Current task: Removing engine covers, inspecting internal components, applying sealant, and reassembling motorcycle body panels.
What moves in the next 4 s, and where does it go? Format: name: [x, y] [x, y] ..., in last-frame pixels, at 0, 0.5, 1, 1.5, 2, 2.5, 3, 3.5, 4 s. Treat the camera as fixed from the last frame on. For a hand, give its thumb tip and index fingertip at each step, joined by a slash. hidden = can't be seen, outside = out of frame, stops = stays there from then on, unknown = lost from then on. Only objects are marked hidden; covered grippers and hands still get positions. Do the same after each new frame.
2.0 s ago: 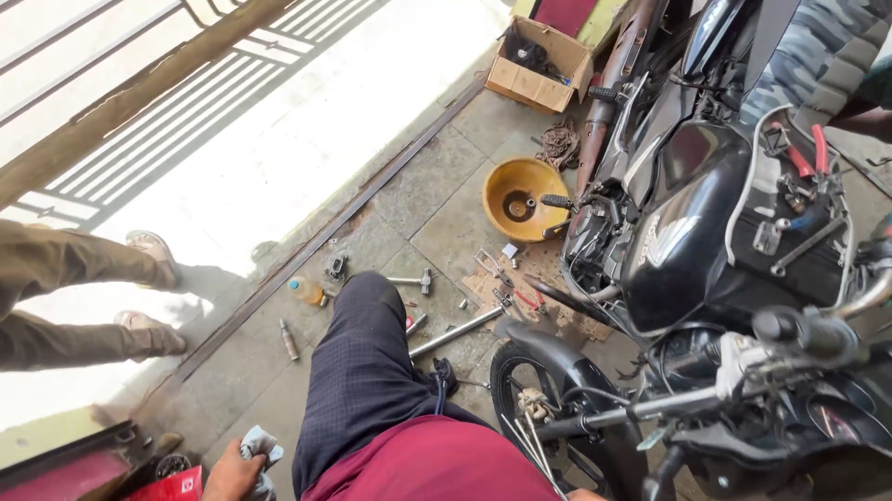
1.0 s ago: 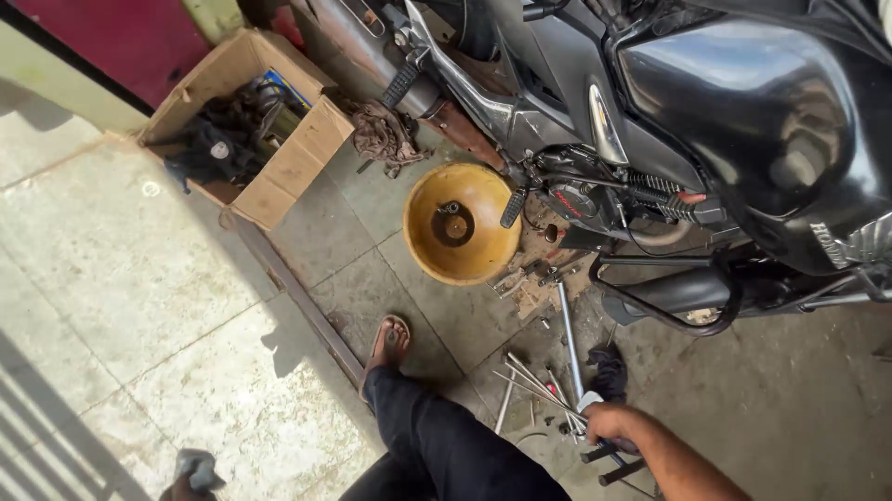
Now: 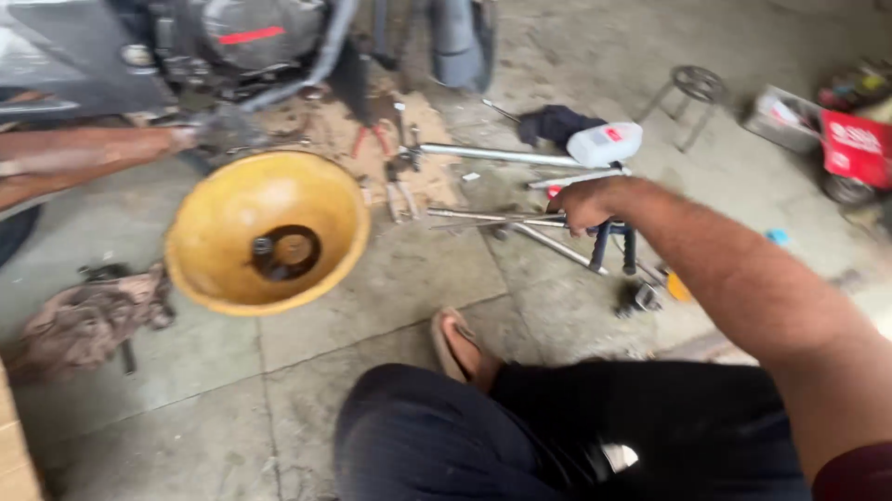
bunch of T-handle socket wrenches: [551, 223] [783, 398] [718, 397] [722, 391] [726, 384] [729, 378] stops
metal carburetor body: [641, 296] [641, 296] [641, 296] [648, 314] [607, 243] [527, 197] [494, 183] [549, 204] [531, 233]
right hand: [585, 238]/[564, 223] [787, 446]/[774, 418] outside/[740, 488] [623, 317]/[637, 294] [604, 250]/[598, 232] [588, 222]/[579, 231] [553, 250]/[549, 250] [579, 228]/[557, 207] [538, 251]/[538, 227]

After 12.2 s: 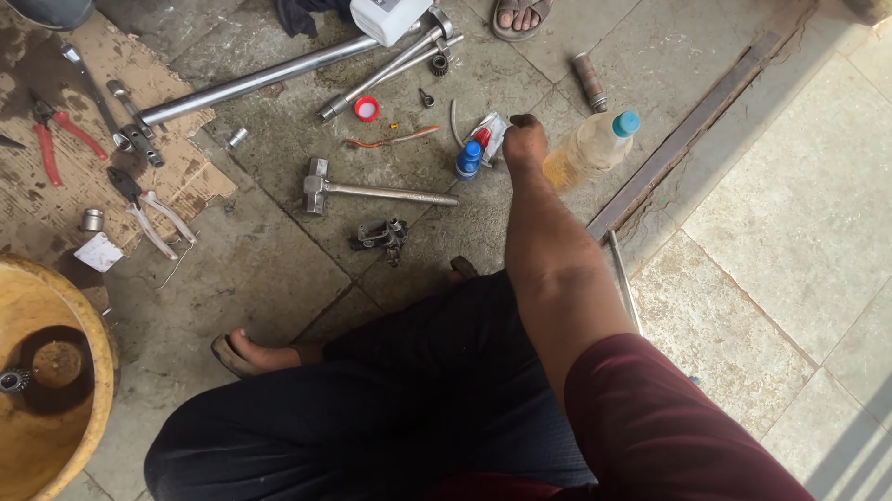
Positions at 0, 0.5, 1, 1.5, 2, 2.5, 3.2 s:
red and white plastic parts packet: [488, 136] [483, 123] [388, 84] [340, 217] [340, 225] [340, 227] [349, 244]
right hand: [519, 127]/[518, 117] [484, 134]/[502, 135] [415, 81]/[427, 68] [361, 202]/[360, 198] [376, 219]/[367, 221] [385, 213]/[381, 184] [355, 247]/[364, 225]

